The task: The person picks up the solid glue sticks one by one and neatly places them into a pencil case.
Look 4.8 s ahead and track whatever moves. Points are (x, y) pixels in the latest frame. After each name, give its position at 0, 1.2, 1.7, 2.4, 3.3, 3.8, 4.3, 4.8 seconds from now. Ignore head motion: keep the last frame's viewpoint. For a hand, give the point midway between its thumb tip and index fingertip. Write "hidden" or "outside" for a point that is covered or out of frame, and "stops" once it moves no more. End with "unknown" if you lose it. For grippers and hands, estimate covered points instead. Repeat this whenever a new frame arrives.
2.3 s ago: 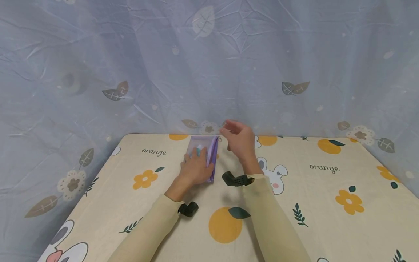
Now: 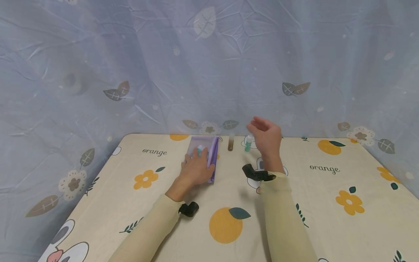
right hand: (250, 121) (255, 121) (253, 125) (251, 131) (247, 139) stops

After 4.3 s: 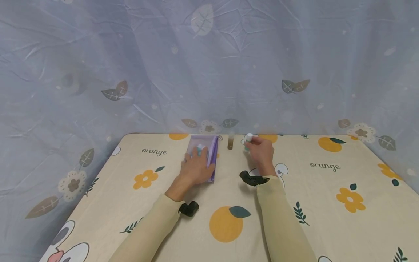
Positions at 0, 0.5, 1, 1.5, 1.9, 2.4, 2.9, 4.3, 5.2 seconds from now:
green glue stick with white cap: (248, 142) (249, 140) (249, 138) (249, 136) (250, 133) (251, 131) (252, 128) (250, 126) (236, 126)
right hand: (247, 140) (247, 138) (247, 136) (248, 134) (248, 132) (249, 129) (250, 127) (248, 124) (234, 124)

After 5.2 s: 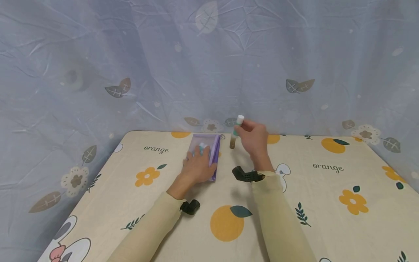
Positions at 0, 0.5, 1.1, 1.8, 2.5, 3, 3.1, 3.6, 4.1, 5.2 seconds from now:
green glue stick with white cap: (238, 125) (232, 125) (228, 127) (226, 129) (222, 136) (221, 143) (221, 143) (220, 146) (218, 148) (215, 150)
right hand: (236, 123) (230, 123) (225, 124) (223, 127) (220, 135) (220, 140) (219, 142) (219, 144) (215, 148) (214, 149)

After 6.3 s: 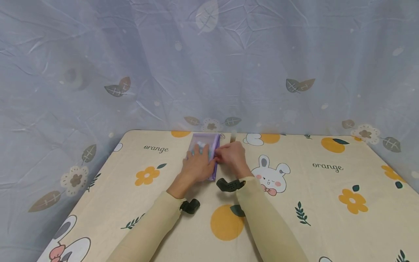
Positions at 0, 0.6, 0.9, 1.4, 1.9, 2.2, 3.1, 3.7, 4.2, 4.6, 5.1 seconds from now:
right hand: (215, 151) (216, 148) (216, 142) (218, 134) (220, 129) (221, 127) (235, 121) (237, 121) (238, 123) (236, 126) (235, 130)

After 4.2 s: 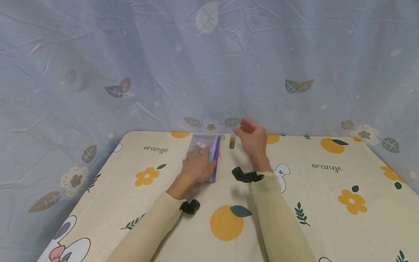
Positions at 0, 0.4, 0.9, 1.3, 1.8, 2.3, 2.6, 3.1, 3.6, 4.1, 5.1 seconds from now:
right hand: (237, 123) (236, 127) (234, 130) (233, 134) stops

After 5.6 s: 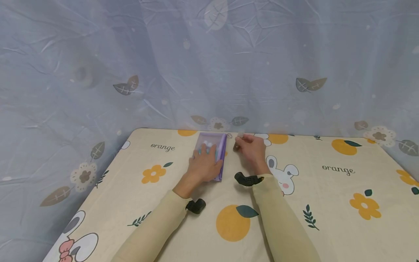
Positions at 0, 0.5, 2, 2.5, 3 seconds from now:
brown glue stick with translucent cap: (237, 143) (235, 145) (225, 156) stops
right hand: (236, 138) (235, 139) (224, 147) stops

